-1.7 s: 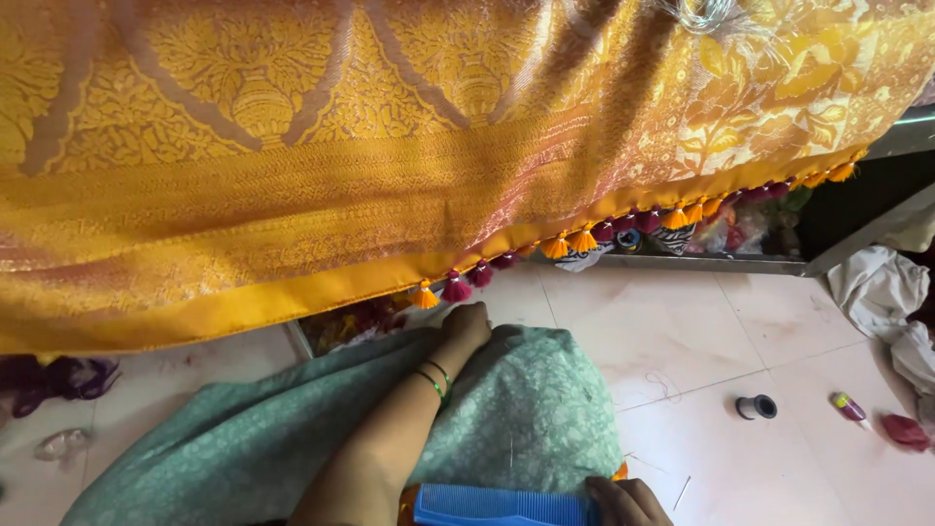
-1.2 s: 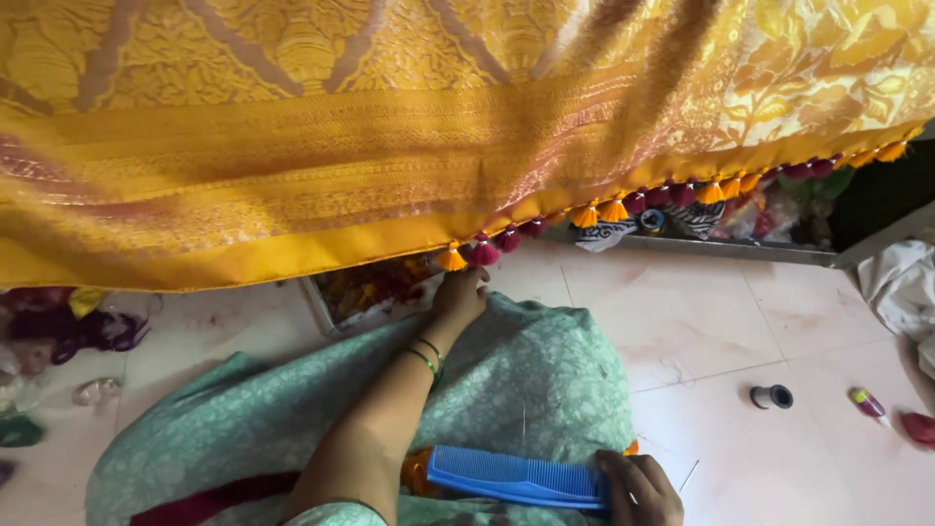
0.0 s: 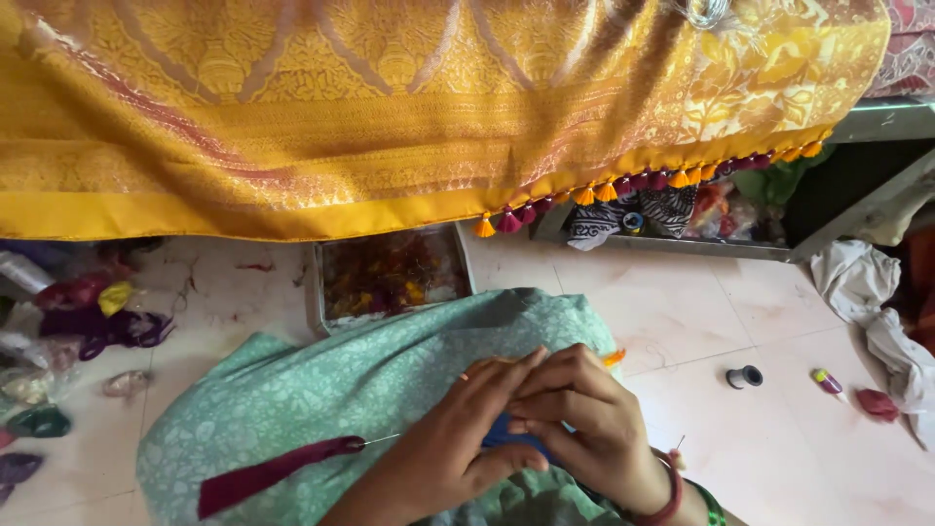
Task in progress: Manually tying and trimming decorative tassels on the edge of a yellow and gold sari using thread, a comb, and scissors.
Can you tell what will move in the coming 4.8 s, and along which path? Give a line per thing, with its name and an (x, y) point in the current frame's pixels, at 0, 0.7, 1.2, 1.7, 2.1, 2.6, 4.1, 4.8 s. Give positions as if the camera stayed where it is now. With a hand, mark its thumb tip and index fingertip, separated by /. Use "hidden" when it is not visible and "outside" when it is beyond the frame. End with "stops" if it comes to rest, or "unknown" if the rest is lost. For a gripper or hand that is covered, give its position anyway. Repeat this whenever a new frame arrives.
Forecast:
orange silk thread bundle: (562, 361) (641, 375) (646, 371) (541, 331) (590, 266) (607, 269) (519, 346) (628, 272)
left hand: (544, 467)/(534, 363) (444, 403)/(433, 406) (494, 394)/(490, 376) (620, 269)/(619, 246) (672, 219)/(683, 198) (639, 237)/(643, 200) (546, 315)/(537, 305) (543, 344)/(538, 351)
right hand: (519, 428)/(521, 412) outside/(894, 386) (661, 337)/(662, 326) (649, 240)/(672, 238) (753, 187)/(754, 185) (743, 191)/(739, 206) (580, 281)/(589, 273) (826, 183)/(767, 206)

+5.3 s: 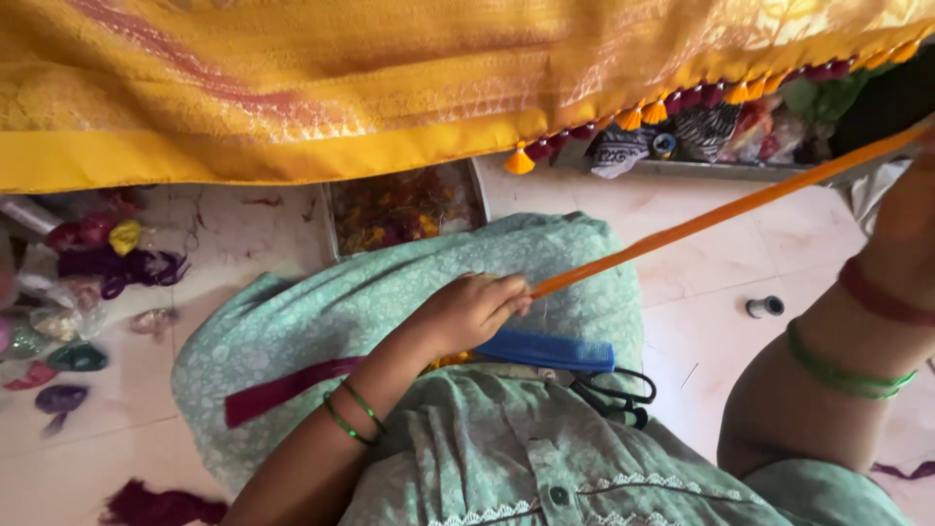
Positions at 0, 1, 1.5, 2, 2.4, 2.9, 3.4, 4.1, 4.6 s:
orange silk thread bundle: (723, 213) (600, 206) (715, 155) (681, 231) (639, 235) (558, 288) (565, 288) (509, 290) (497, 250)
yellow and gold sari: (438, 70) (438, 70) (438, 70) (438, 70) (438, 70) (438, 70) (438, 70) (422, 80) (392, 88)
left hand: (524, 305)/(515, 303) (626, 166)/(645, 161) (593, 255)/(580, 253) (482, 310)/(484, 308) (476, 305)/(467, 296) (539, 334)/(540, 274) (486, 339)/(480, 347) (515, 182)/(535, 190) (508, 208)/(516, 190)

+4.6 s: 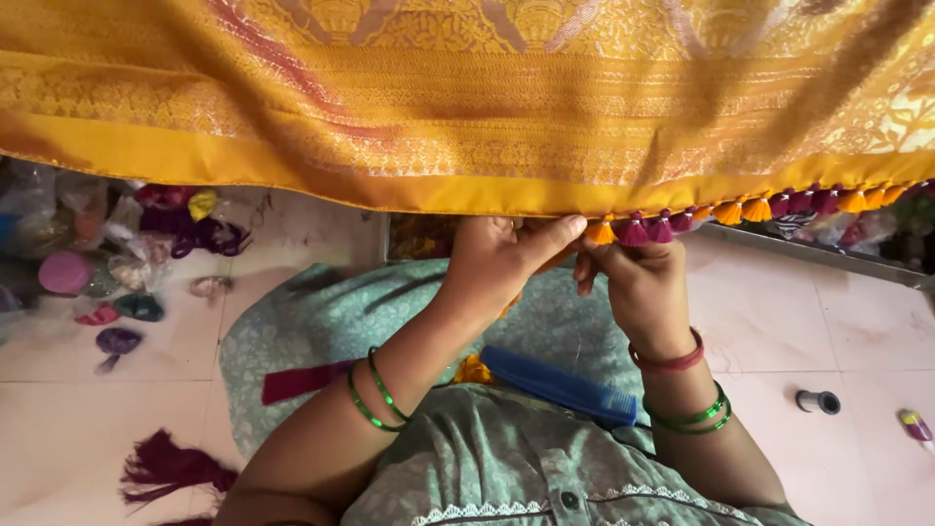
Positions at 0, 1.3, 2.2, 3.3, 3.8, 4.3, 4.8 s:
orange silk thread bundle: (552, 263) (619, 250) (587, 242) (758, 201) (563, 295) (566, 245) (556, 264)
yellow and gold sari: (489, 99) (576, 103) (551, 108) (501, 97) (516, 96) (554, 103) (558, 97)
left hand: (576, 224)/(585, 209) (583, 241)/(596, 216) (580, 221)/(595, 210) (572, 214)/(582, 207) (590, 227)/(603, 220) (556, 229)/(568, 236) (583, 215)/(586, 196)
right hand: (592, 240)/(583, 239) (621, 227)/(644, 193) (653, 224)/(659, 225) unknown

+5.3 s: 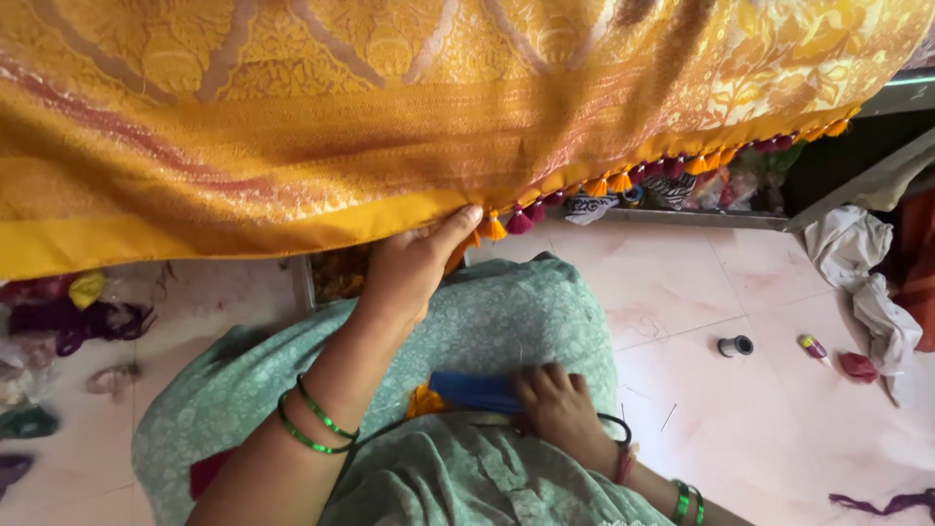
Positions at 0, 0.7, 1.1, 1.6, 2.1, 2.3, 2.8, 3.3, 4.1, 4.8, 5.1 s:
blue plastic comb: (500, 393) (547, 272) (563, 228) (553, 266) (540, 253) (544, 269) (488, 371) (479, 369) stops
orange silk thread bundle: (460, 250) (459, 250) (448, 276) (454, 258) (434, 288) (446, 257) (454, 272) (460, 248) (460, 247) (471, 241) (466, 253)
yellow and gold sari: (424, 117) (365, 114) (358, 111) (363, 106) (397, 109) (394, 109) (407, 112) (407, 116) (414, 120) (411, 110) (397, 116)
left hand: (470, 214)/(477, 201) (474, 204)/(489, 235) (474, 209)/(485, 229) (469, 216)/(479, 240) (457, 220)/(460, 250) (454, 218)/(468, 230) (461, 232)/(476, 239) (461, 270)/(468, 266) (466, 256)/(467, 247) (469, 247)/(472, 238) (458, 237)/(463, 231)
right hand: (518, 417)/(515, 379) (577, 293)/(547, 253) (584, 259)/(545, 240) (583, 268)/(536, 251) (567, 262)/(526, 238) (564, 287)/(523, 268) (513, 374)/(493, 338) (472, 220)/(456, 210) (474, 225)/(463, 205) (482, 220)/(469, 198) (474, 242)/(451, 236)

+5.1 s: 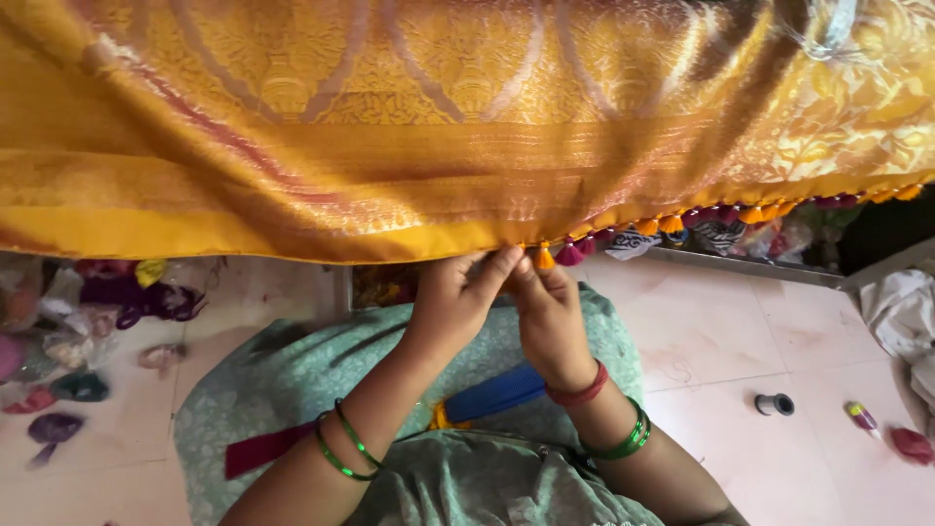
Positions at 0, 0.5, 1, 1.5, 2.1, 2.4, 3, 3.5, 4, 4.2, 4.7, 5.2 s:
orange silk thread bundle: (513, 270) (501, 300) (501, 283) (500, 289) (511, 294) (528, 272) (536, 276) (527, 276) (480, 302) (463, 311) (488, 271) (518, 221)
yellow and gold sari: (467, 131) (478, 132) (473, 134) (476, 135) (481, 130) (480, 129) (484, 132) (443, 150) (444, 154) (437, 155) (418, 135) (416, 118)
thin silver thread strand: hidden hidden hidden (818, 50) (524, 274) (563, 300) (594, 273) (521, 296) (516, 296) (527, 293) (492, 242) (512, 244)
left hand: (508, 254)/(513, 248) (518, 255)/(525, 245) (516, 256)/(525, 237) (516, 256)/(526, 240) (532, 258)/(539, 257) (525, 248)/(534, 250) (534, 251)/(544, 253) (538, 243)/(550, 253) (533, 239)/(543, 246) (528, 244)/(528, 252) (519, 250)/(527, 240) (508, 236)/(506, 217)
right hand: (521, 260)/(499, 251) (723, 221)/(718, 214) (850, 73)/(859, 55) (818, 76)/(825, 71) (568, 317)/(545, 312) (594, 322)/(585, 318) (714, 286)/(703, 292) (540, 306)/(574, 295) (526, 317)/(545, 290) (553, 308)/(554, 300) (529, 247)/(494, 237) (530, 192)/(521, 187)

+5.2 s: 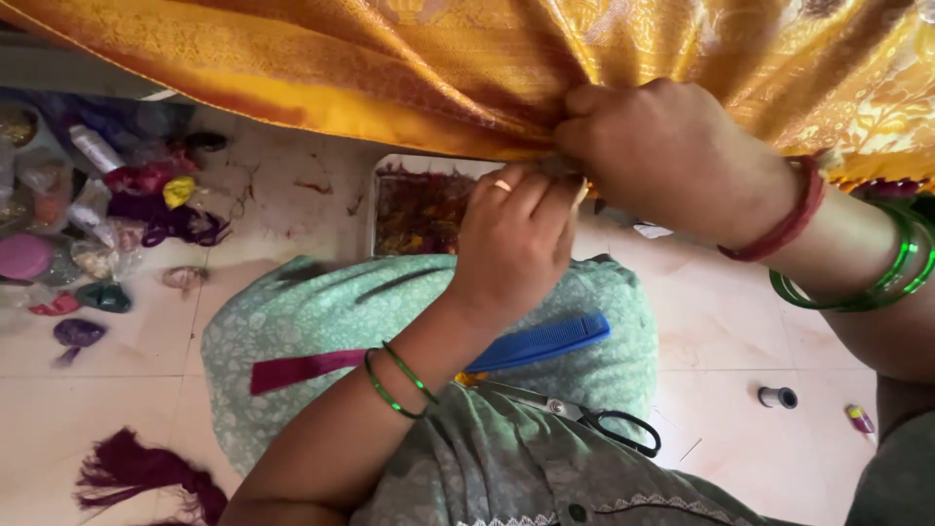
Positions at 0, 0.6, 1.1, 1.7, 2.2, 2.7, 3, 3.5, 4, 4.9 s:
orange silk thread bundle: (583, 187) (549, 246) (561, 222) (542, 249) (528, 270) (571, 221) (573, 219) (575, 216) (562, 223) hidden
yellow and gold sari: (489, 70) (520, 89) (541, 91) (551, 78) (538, 95) (542, 91) (539, 87) (553, 95) (500, 100) (543, 100)
thin silver thread strand: (570, 212) (591, 217) (548, 249) (546, 257) (545, 263) (572, 233) (576, 226) (581, 217) (576, 202) (589, 236)
left hand: (571, 202)/(571, 182) (564, 225)/(567, 223) (558, 228)/(560, 226) (560, 214)/(575, 197) (557, 228)/(563, 230) (560, 228)/(559, 224) (557, 206)/(555, 200) (571, 220)/(566, 209) (566, 199)/(559, 199) (579, 236)/(581, 228)
right hand: (597, 159)/(589, 152) (631, 236)/(622, 218) (622, 277)/(622, 264) (561, 171)/(559, 154) (603, 227)/(602, 214) (628, 247)/(600, 230) (574, 183)/(564, 174) (595, 213)/(597, 213) (592, 204)/(588, 207) (610, 242)/(605, 231)

